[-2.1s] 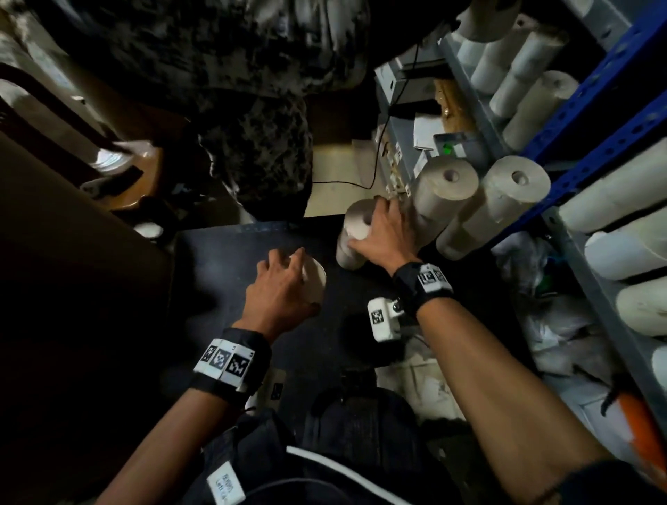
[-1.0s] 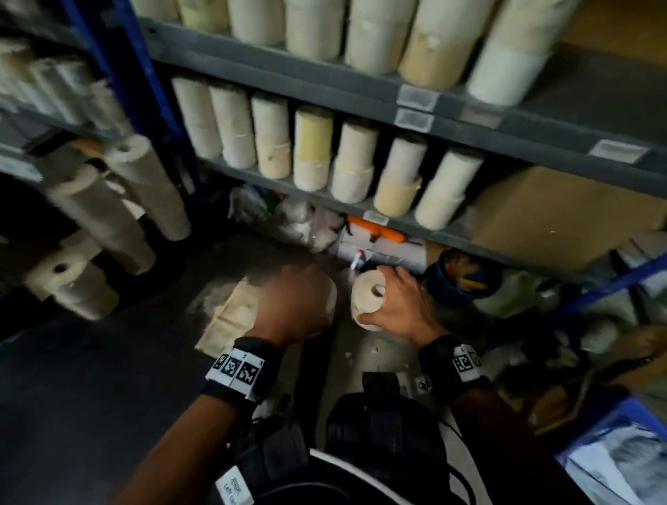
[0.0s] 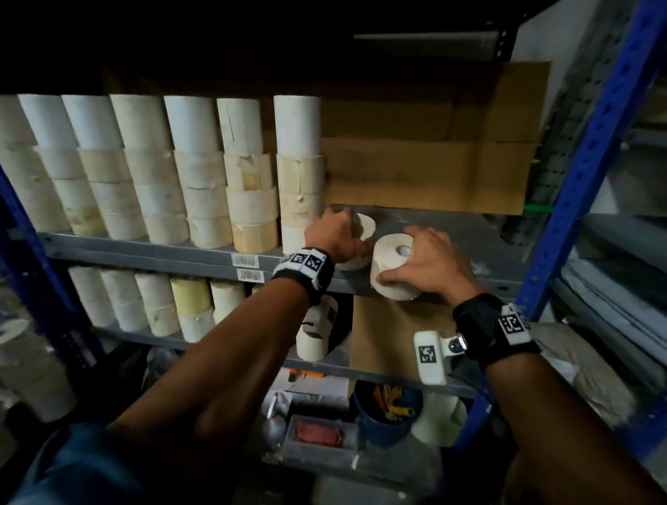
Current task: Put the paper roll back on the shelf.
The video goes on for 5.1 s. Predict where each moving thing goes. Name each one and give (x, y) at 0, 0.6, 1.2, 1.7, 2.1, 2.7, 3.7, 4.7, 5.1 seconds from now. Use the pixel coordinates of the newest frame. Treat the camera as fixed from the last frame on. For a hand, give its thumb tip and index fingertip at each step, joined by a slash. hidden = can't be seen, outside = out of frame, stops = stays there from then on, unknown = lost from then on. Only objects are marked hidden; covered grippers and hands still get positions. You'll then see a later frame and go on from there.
cream paper roll: (393, 266) (362, 207) (349, 211) (351, 209) (352, 211) (351, 210) hidden hidden hidden
left hand: (379, 246)/(353, 225) (352, 262)/(325, 228) (353, 248)/(328, 235) (348, 228)/(337, 225) (345, 266)/(332, 249) (348, 249)/(335, 234) outside outside outside
right hand: (376, 278)/(405, 236) (349, 212)/(379, 171) (337, 209)/(377, 181) (358, 233)/(362, 223) (351, 267)/(368, 243) (357, 256)/(368, 222) outside/(124, 504) outside outside

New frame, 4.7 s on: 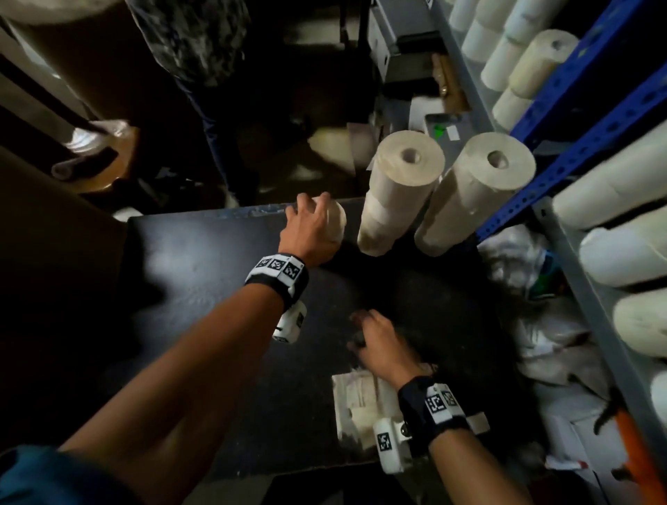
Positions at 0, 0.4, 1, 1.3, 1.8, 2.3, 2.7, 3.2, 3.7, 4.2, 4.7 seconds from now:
white paper roll: (331, 220) (278, 280) (272, 363) (291, 495) outside hidden hidden hidden hidden hidden hidden
yellow and white paper roll: (309, 257) (310, 234) (328, 349) outside outside hidden hidden hidden hidden hidden hidden
left hand: (343, 238)/(326, 204) (297, 306)/(271, 267) (288, 384)/(271, 336) (308, 485)/(305, 425) outside unknown
right hand: (351, 346)/(353, 319) (308, 264)/(326, 211) (326, 362)/(337, 319) (352, 500)/(383, 445) outside unknown

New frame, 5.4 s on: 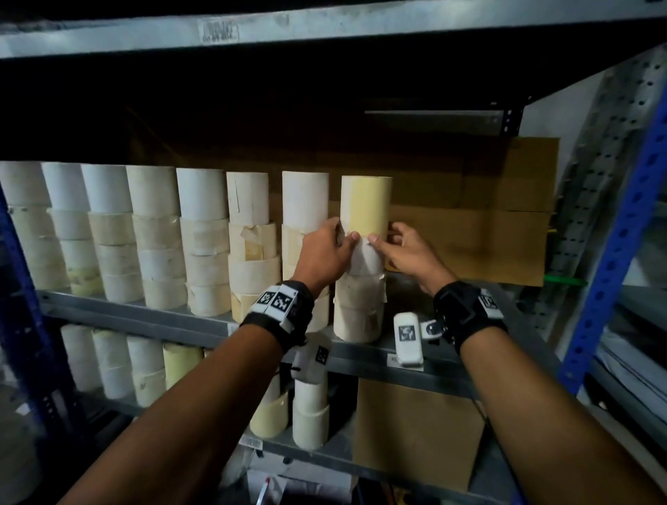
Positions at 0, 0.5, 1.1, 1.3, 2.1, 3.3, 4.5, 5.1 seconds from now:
off-white paper roll: outside outside outside outside outside outside (293, 483) (424, 345)
white paper roll: outside outside outside outside hidden outside (364, 500) (484, 380)
left hand: (356, 234)/(348, 237) outside outside outside outside outside outside/(291, 431) (449, 365)/(418, 324)
right hand: (367, 237)/(383, 226) outside outside outside outside outside outside/(376, 459) (469, 403)/(501, 340)

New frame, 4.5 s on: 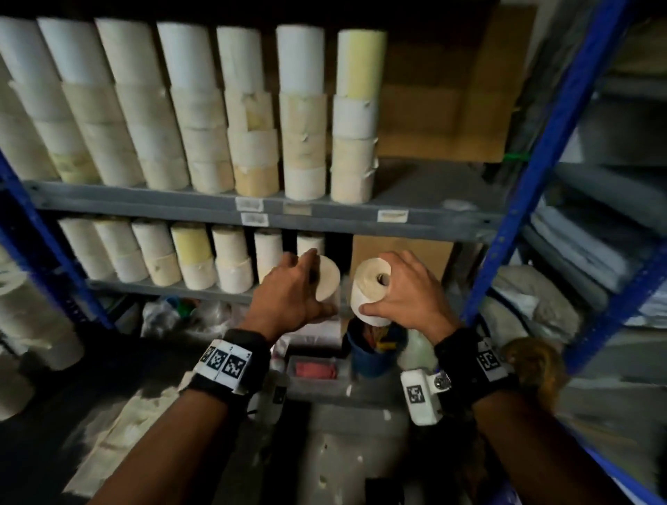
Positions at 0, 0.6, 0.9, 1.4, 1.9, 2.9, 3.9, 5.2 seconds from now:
off-white paper roll: (323, 282) (409, 195) (406, 188) (403, 192) (408, 193) (408, 196) hidden hidden
white paper roll: (371, 292) (457, 210) (450, 190) (415, 148) (412, 156) (408, 158) hidden hidden
left hand: (337, 313)/(315, 255) (430, 207)/(405, 181) (418, 204)/(385, 162) (407, 210)/(385, 188) (410, 190)/(389, 187) (404, 180)/(389, 185) (147, 501)/(145, 492) (8, 366)/outside
right hand: (359, 311)/(380, 265) (445, 221)/(470, 179) (435, 197)/(464, 160) (405, 152)/(428, 111) (415, 166)/(419, 160) (420, 179)/(422, 170) (207, 459)/(202, 441) (78, 404)/(64, 399)

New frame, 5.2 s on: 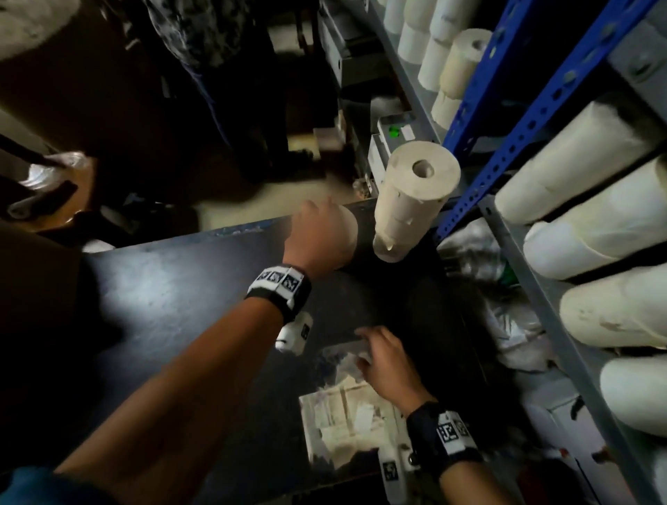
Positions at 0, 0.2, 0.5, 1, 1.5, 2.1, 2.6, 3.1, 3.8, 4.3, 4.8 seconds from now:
cream paper roll: (339, 229) (304, 275) (264, 324) (248, 399) outside hidden hidden hidden hidden hidden hidden
off-white paper roll: (333, 242) (333, 242) (325, 240) (332, 329) (354, 502) outside hidden hidden hidden hidden hidden
left hand: (352, 258)/(328, 204) (327, 299)/(298, 251) (290, 353)/(262, 306) (288, 403)/(262, 347) outside/(276, 491) unknown
right hand: (359, 361)/(356, 332) (343, 304)/(350, 268) (311, 262)/(333, 214) (317, 351)/(336, 310) outside unknown

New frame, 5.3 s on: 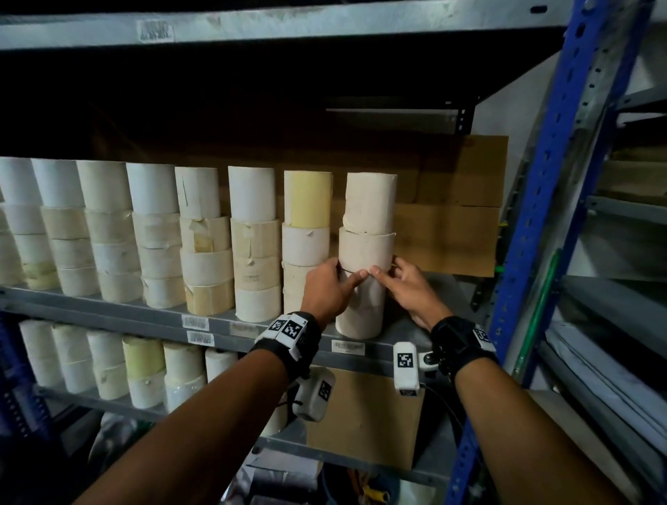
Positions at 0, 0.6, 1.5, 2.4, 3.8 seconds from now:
left hand: (366, 269)/(349, 273) (363, 299)/(346, 300) (348, 315)/(341, 314) outside outside
right hand: (368, 269)/(375, 256) (370, 299)/(380, 287) (370, 315)/(374, 303) outside (0, 481)/(0, 465)

